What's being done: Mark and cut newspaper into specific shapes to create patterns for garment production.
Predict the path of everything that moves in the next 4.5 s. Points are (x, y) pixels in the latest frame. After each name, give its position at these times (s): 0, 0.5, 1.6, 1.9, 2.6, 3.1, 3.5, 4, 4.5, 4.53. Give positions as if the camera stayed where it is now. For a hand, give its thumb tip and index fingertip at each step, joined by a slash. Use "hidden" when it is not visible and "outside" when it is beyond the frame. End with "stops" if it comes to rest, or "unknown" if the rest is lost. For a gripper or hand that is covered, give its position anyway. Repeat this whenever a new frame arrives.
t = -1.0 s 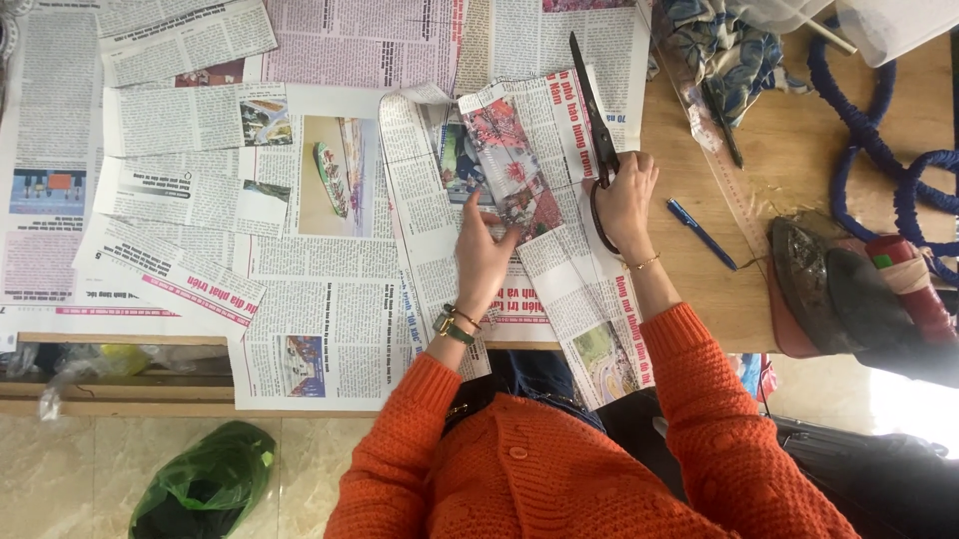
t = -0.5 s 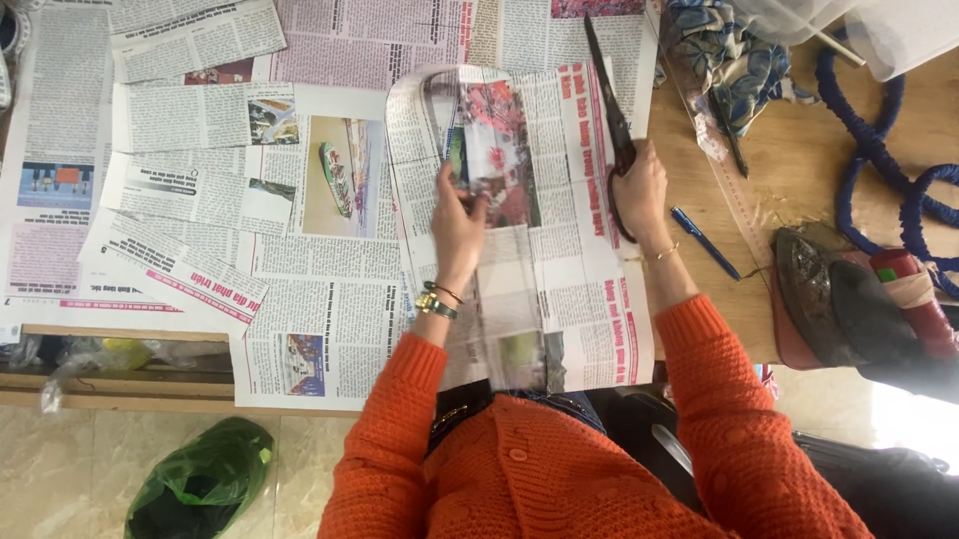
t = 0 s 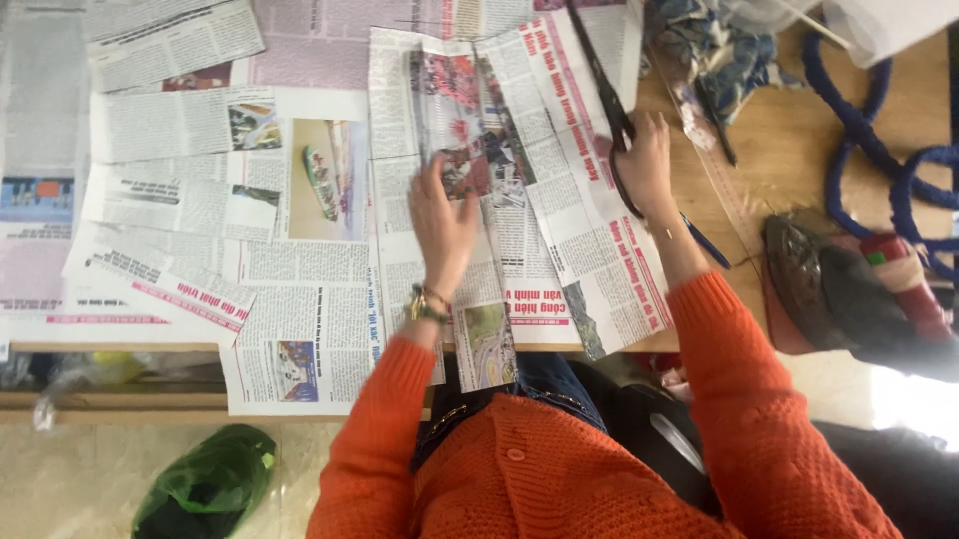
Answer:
large black scissors: (614, 112) (698, 427) (636, 409) (630, 404) (623, 399) (617, 362) (615, 356) (606, 322) (595, 279) (596, 278)
left hand: (474, 194)/(449, 165) (603, 369)/(607, 355) (561, 369)/(567, 365) (563, 367)/(568, 364) (561, 366)/(567, 362) (568, 369)/(573, 370) (566, 370)/(574, 372) (563, 374)/(573, 379) stops
right hand: (603, 139)/(623, 138) (713, 454)/(671, 419) (643, 435)/(619, 389) (629, 430)/(616, 384) (622, 421)/(608, 393) (619, 377)/(599, 355) (610, 362)/(594, 366) (597, 329)/(591, 325) (592, 280)/(578, 283) (592, 282)/(578, 284)

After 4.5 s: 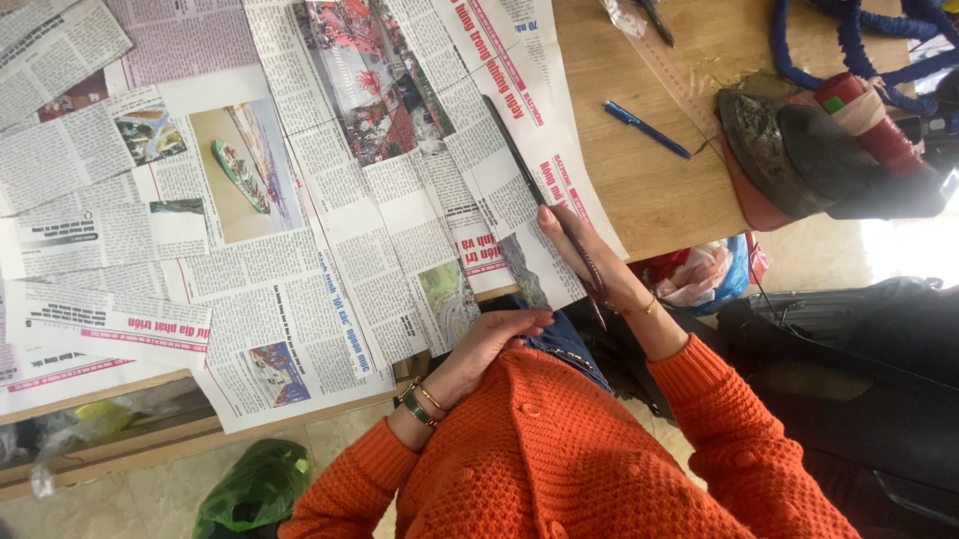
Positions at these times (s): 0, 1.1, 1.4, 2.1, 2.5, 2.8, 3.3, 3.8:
large black scissors: (544, 205) (513, 126) (511, 120) (492, 87) (482, 67) (482, 66) (481, 61) (498, 75)
right hand: (538, 209)/(530, 217) (499, 118)/(501, 144) (496, 119)/(501, 139) (473, 79)/(484, 105) (447, 43)/(465, 72) (455, 50)/(468, 77) (457, 55)/(470, 82) (492, 88)/(494, 109)

